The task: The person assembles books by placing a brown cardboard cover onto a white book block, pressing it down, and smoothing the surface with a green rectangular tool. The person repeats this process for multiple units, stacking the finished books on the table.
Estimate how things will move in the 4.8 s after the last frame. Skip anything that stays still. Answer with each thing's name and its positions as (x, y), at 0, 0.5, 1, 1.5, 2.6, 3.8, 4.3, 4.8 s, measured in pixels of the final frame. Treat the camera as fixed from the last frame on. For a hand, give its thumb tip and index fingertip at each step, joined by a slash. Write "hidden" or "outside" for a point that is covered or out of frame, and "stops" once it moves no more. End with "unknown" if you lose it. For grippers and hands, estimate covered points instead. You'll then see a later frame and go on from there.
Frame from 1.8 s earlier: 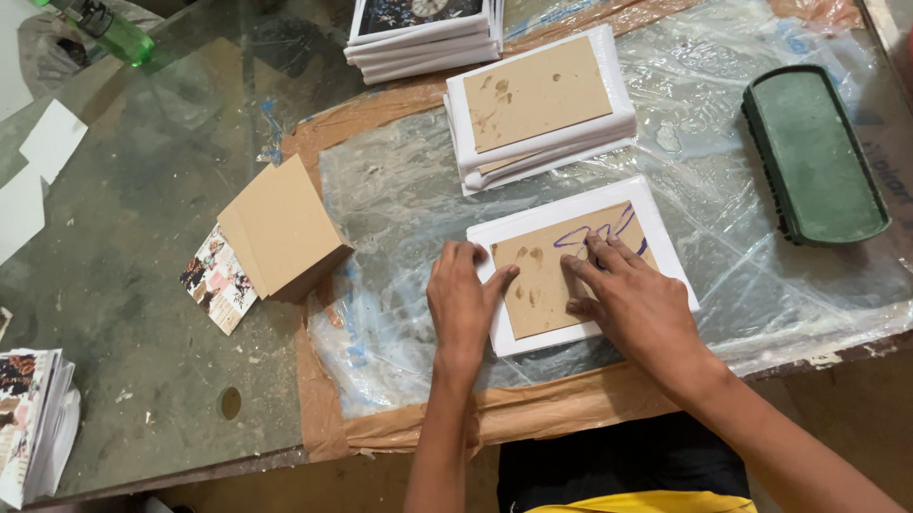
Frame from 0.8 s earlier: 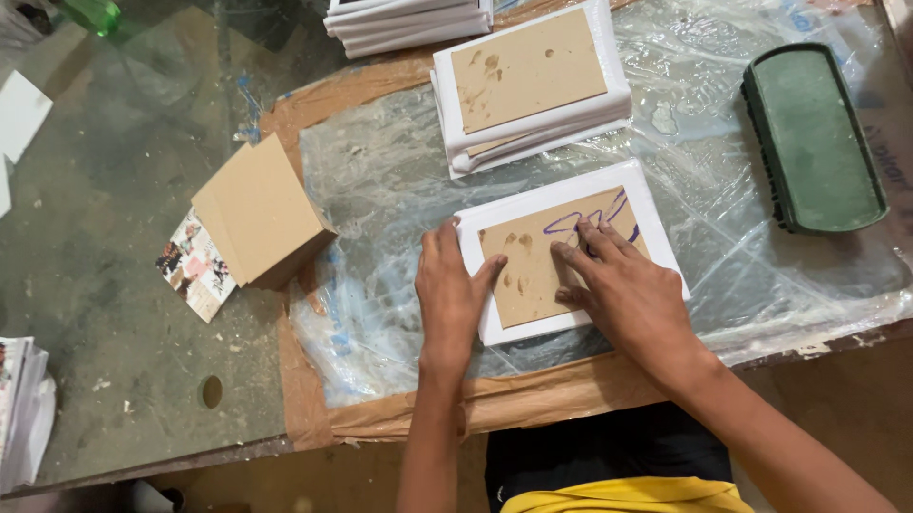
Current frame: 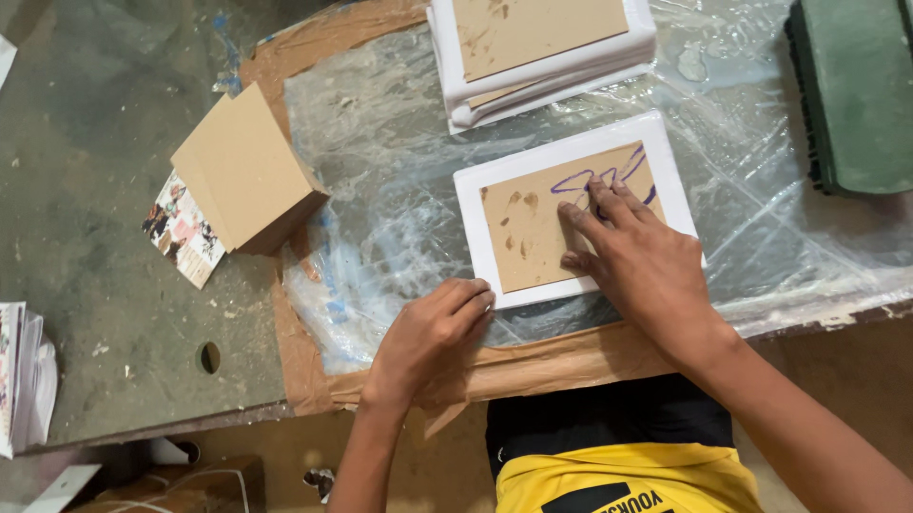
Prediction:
purple-scribbled cardboard glued on white sheet: (573, 217) (573, 217) (573, 217) (568, 218) outside outside stops
green rectangular brush: (860, 86) (860, 86) (860, 86) (860, 86) (860, 86) (860, 86) (860, 86) outside
left hand: (477, 316)/(486, 297) (475, 314)/(487, 296) (483, 308)/(487, 292) (480, 270)/(477, 245) (443, 43)/outside (489, 253)/(454, 205) (506, 254)/(479, 194) (516, 255)/(493, 182)
right hand: (571, 258)/(572, 210) (572, 261)/(572, 211) (573, 261)/(573, 211) (571, 256)/(573, 204) (801, 287)/(808, 239) (682, 270)/(711, 216) (784, 153)/(828, 97) outside

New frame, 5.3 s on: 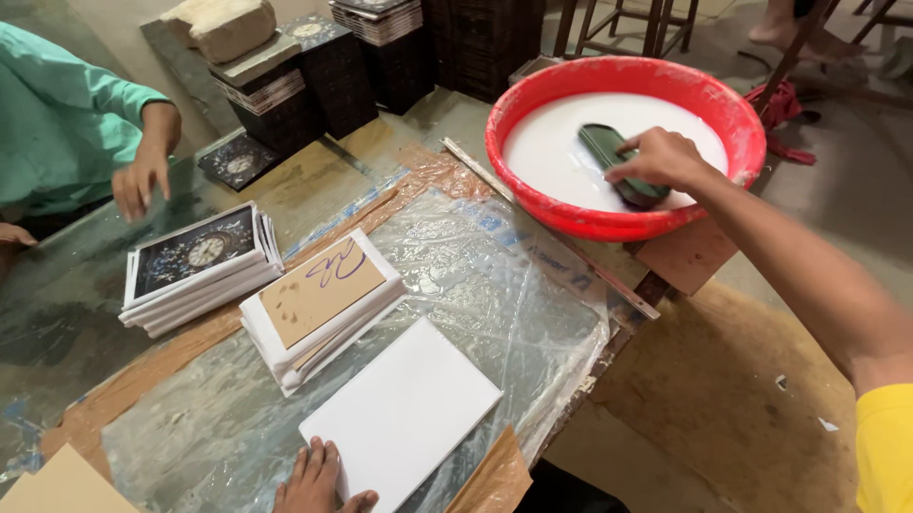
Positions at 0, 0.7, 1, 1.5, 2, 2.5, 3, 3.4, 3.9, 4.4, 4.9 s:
green rectangular brush: (623, 162) (453, 287) (457, 297) (483, 280) (527, 255) (489, 288) (487, 298) (517, 273) (530, 274) (383, 392) (451, 324)
left hand: (372, 494)/(326, 443) (369, 489)/(328, 429) (369, 490)/(326, 429) (369, 487)/(326, 429) (368, 485)/(326, 427) (369, 486)/(326, 429) (368, 487)/(326, 429) (365, 487)/(323, 432) (365, 489)/(324, 431) (360, 498)/(321, 441) (528, 448)/(505, 407)
right hand: (611, 180)/(620, 149) (464, 337)/(452, 290) (468, 338)/(456, 292) (489, 311)/(480, 270) (529, 288)/(528, 248) (503, 334)/(496, 287) (498, 339)/(487, 295) (525, 312)/(519, 269) (528, 313)/(526, 265) (393, 442)/(375, 383) (447, 376)/(442, 309)

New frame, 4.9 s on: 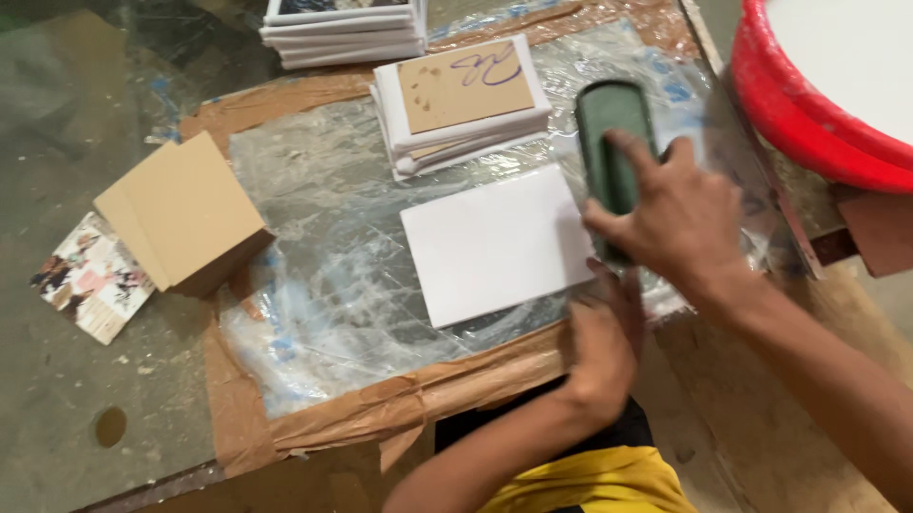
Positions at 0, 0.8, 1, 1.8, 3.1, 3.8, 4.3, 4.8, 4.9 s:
green rectangular brush: (619, 164) (663, 157) (657, 169) stops
plain brown cardboard piece: (190, 208) (190, 208) (157, 209) (504, 260) (504, 247) (513, 243) stops
left hand: (621, 319)/(613, 276) (321, 246)/(254, 231) (238, 213)/(187, 215) (468, 325)/(476, 282) (473, 317)/(475, 277) (448, 274)/(417, 250) (448, 305)/(418, 290) (466, 334)/(433, 304) (462, 336)/(434, 307)
right hand: (589, 218)/(613, 144) (626, 203)/(665, 150) (615, 235)/(642, 170) (586, 286)/(577, 253) (582, 270)/(564, 243) (529, 277)/(514, 246) (526, 276)/(514, 246) stops

